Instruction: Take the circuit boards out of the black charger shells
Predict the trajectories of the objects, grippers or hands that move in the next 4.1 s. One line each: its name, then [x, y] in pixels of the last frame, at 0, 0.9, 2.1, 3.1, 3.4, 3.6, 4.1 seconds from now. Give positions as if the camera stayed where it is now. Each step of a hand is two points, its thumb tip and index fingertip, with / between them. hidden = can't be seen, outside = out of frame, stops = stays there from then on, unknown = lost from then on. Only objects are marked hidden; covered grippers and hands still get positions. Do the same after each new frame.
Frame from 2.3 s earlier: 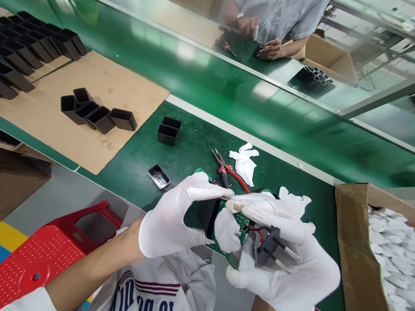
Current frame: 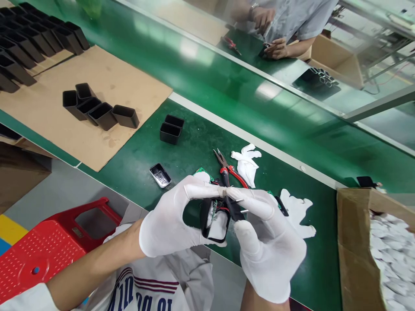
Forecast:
black charger shell: [213, 219] [61, 157] [89, 134] [95, 137] [84, 132] stops
left hand: [221, 217]/[224, 195] [84, 161]/[36, 129] [100, 141]/[88, 127] [101, 143]/[94, 132] [87, 144]/[42, 117] [81, 142]/[33, 112] [84, 143]/[43, 116]
right hand: [224, 217]/[231, 191] [74, 158]/[76, 138] [90, 137]/[80, 131] [94, 141]/[91, 133] [96, 123]/[95, 121] [100, 128]/[93, 124] [93, 126]/[84, 124]

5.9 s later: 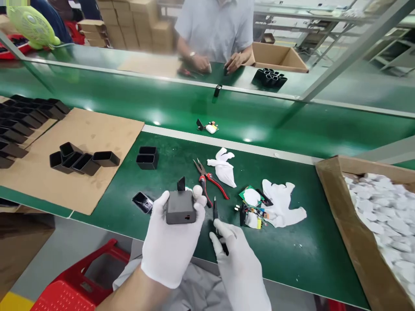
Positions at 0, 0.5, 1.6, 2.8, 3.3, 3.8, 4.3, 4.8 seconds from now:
black charger shell: [181, 207] [181, 213] [182, 238] [168, 221] [170, 214] [152, 214] [145, 218] [145, 223]
black tweezers: [216, 217] [213, 208] [213, 208] [214, 213] [232, 235] [208, 235] [179, 234] [181, 231]
left hand: [178, 190]/[195, 195] [197, 217]/[189, 196] [172, 250]/[187, 227] [156, 197]/[179, 199] [166, 201]/[178, 184] [151, 188]/[154, 174] [137, 198]/[141, 191] [139, 201]/[139, 197]
right hand: [218, 232]/[215, 222] [215, 223]/[217, 212] [190, 228]/[191, 228] [213, 212]/[214, 200] [228, 233]/[218, 220] [184, 225]/[177, 218] [175, 219]/[170, 224] [178, 219]/[165, 221]

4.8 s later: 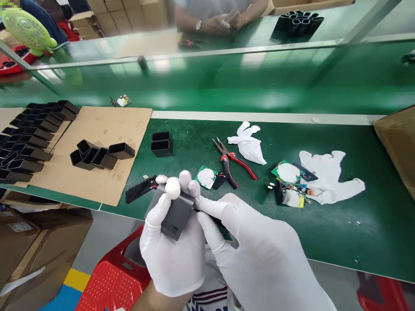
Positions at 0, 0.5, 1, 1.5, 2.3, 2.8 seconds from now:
black charger shell: [174, 214] [178, 220] [182, 202] [193, 194] [196, 203] [197, 201]
black tweezers: [217, 221] [223, 232] [230, 221] [251, 219] hidden hidden
left hand: [163, 192]/[163, 187] [165, 194]/[167, 189] [167, 177]/[178, 176] [201, 183]/[212, 171] [215, 203]/[234, 182] [207, 189]/[230, 179]
right hand: [210, 208]/[195, 210] [205, 212]/[206, 235] [219, 213]/[207, 216] [241, 203]/[226, 198] unknown

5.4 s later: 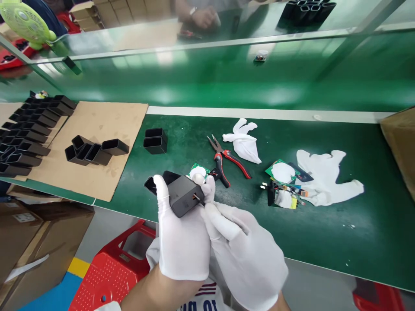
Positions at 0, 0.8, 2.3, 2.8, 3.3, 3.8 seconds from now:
black charger shell: [185, 196] [196, 215] [167, 214] [169, 216] [174, 217] [159, 205]
green circuit board with plug: hidden [205, 214] [180, 204] [184, 205] [188, 207] [173, 198]
red-handled pliers: [221, 155] [221, 155] [222, 228] [216, 224] [219, 222] [232, 216]
black tweezers: [201, 202] hidden [217, 202] stops
left hand: [162, 178]/[193, 171] [212, 227]/[198, 192] [171, 208]/[170, 189] [172, 207]/[177, 193] [180, 216]/[181, 196] [171, 206]/[162, 182]
right hand: [218, 209]/[200, 206] [239, 180]/[235, 179] [234, 238]/[250, 250] [225, 228]/[242, 243] [226, 223]/[232, 236] [242, 222]/[257, 231]

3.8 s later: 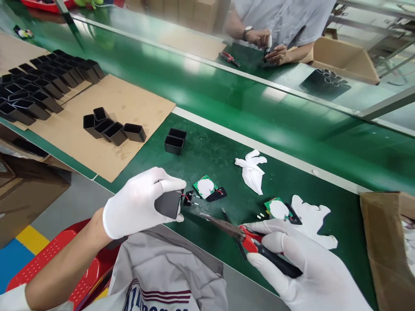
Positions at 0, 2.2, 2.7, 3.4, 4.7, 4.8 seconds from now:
black charger shell: [169, 204] hidden [178, 200] [194, 198] [191, 191] [195, 192]
green circuit board with plug: [184, 201] hidden [189, 198] [207, 188] [211, 190] [214, 190]
red-handled pliers: [245, 238] hidden hidden [272, 230] [247, 213] [252, 216]

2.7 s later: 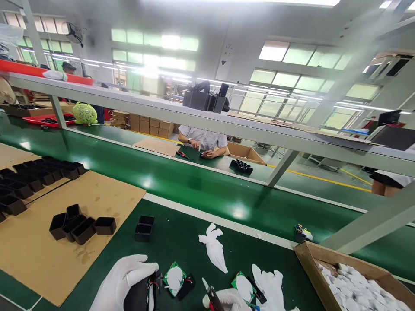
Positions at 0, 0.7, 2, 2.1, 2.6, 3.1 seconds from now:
black charger shell: [139, 295] [152, 278] [151, 275] [154, 275] [138, 254] [111, 260]
green circuit board with plug: [152, 294] [167, 270] [171, 271] [174, 271] [183, 258] hidden
red-handled pliers: hidden [212, 294] [193, 282] [197, 284] [215, 269] hidden
left hand: [146, 294]/[152, 264] [161, 280]/[167, 249] [158, 270]/[162, 255] [158, 268]/[160, 255] [154, 256]/[148, 233] [123, 260]/[118, 242]

